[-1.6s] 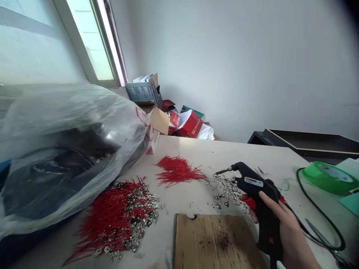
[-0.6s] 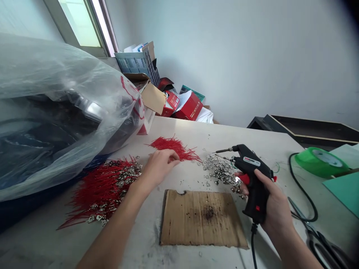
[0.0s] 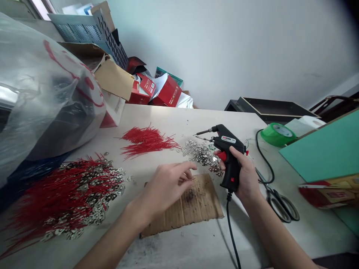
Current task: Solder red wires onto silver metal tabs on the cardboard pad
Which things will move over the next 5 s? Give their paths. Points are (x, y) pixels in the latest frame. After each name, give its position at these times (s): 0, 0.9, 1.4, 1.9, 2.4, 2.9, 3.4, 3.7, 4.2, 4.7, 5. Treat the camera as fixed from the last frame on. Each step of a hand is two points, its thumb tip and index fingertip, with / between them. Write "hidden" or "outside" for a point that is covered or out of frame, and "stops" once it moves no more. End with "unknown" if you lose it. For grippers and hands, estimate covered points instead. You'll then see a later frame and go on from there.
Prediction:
black soldering gun: (231, 151) (220, 160) (224, 156) (224, 155) (225, 154) (224, 154) (224, 154) (224, 154) (224, 154) (223, 155) (227, 152)
short red wire: (187, 179) (194, 175) (198, 175) (197, 175) (197, 175) (198, 175) (198, 176) (197, 173) (200, 176) (200, 177) hidden
left hand: (191, 181)/(198, 172) (200, 175)/(205, 165) (201, 176)/(205, 176) (203, 177)/(206, 178) (203, 176)/(205, 178) (203, 177)/(205, 180) (203, 177)/(205, 180) (202, 172)/(196, 182) (204, 177)/(202, 181) (203, 177)/(203, 182) (198, 180)/(197, 184)
right hand: (229, 146)/(220, 148) (202, 170)/(205, 165) (207, 168)/(209, 161) (208, 169)/(210, 160) (208, 170)/(211, 160) (208, 170)/(211, 158) (207, 170)/(211, 160) (207, 170)/(210, 160) (207, 169)/(210, 160) (207, 170)/(210, 160) (213, 162)/(214, 156)

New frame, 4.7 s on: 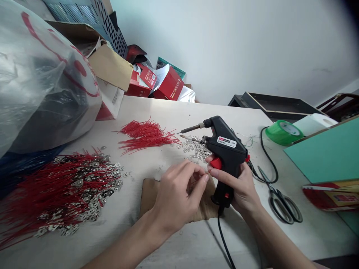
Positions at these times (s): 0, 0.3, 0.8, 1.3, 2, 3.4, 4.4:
black soldering gun: (228, 152) (232, 150) (231, 150) (231, 149) (237, 147) (233, 148) (234, 147)
short red wire: (201, 175) hidden hidden hidden (189, 195) (189, 195) hidden
silver metal tab: hidden hidden hidden hidden (188, 158) (186, 161) (202, 188)
left hand: (205, 176)/(204, 181) (199, 178)/(198, 183) (191, 186)/(190, 192) (190, 187)/(190, 191) (186, 161)/(190, 159) (188, 164)/(189, 164) (199, 187)/(202, 190)
right hand: (209, 168)/(213, 158) (216, 160)/(218, 153) (218, 157)/(217, 152) (218, 157)/(217, 152) (224, 152)/(223, 149) stops

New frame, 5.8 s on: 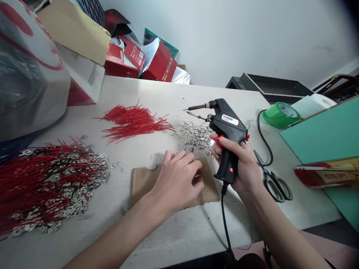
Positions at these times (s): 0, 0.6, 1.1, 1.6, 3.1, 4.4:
black soldering gun: (230, 131) (230, 131) (231, 131) (232, 138) (233, 136) (259, 207)
left hand: (198, 173)/(196, 177) (199, 174)/(196, 178) (188, 175)/(190, 178) (178, 182)/(179, 185) (168, 185)/(175, 188) (178, 183)/(183, 189)
right hand: (218, 137)/(216, 135) (218, 138)/(215, 135) (220, 139)/(217, 135) (217, 146)/(215, 147) (219, 142)/(218, 140) (253, 212)/(235, 206)

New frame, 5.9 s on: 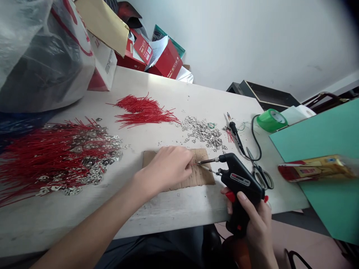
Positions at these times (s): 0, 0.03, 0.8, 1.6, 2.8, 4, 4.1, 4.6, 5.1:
black soldering gun: (243, 188) (243, 188) (243, 189) (244, 189) (244, 188) (250, 186) (251, 186) (245, 189) (243, 189)
right hand: (238, 190)/(227, 189) (238, 190)/(227, 189) (238, 191)/(229, 193) (240, 191)/(228, 191) (241, 192)/(229, 189) (247, 192)/(237, 187) (247, 192)/(236, 187) (242, 192)/(231, 191) (241, 194)/(230, 192)

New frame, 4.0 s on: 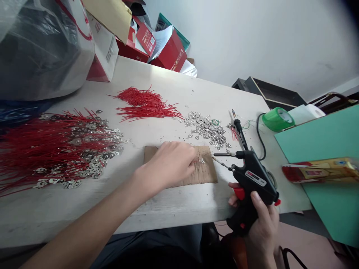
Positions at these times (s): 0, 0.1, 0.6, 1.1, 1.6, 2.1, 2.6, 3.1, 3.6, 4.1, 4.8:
black soldering gun: (255, 186) (255, 186) (249, 188) (247, 188) (247, 188) (246, 188) (247, 188) (248, 189) stops
right hand: (251, 191)/(240, 186) (251, 191)/(239, 186) (246, 192)/(234, 190) (245, 193)/(233, 191) (244, 193)/(233, 189) (242, 193)/(232, 188) (243, 193)/(233, 188) (244, 193)/(234, 190) (243, 194)/(234, 189) (243, 194)/(236, 190) (244, 195)/(236, 191)

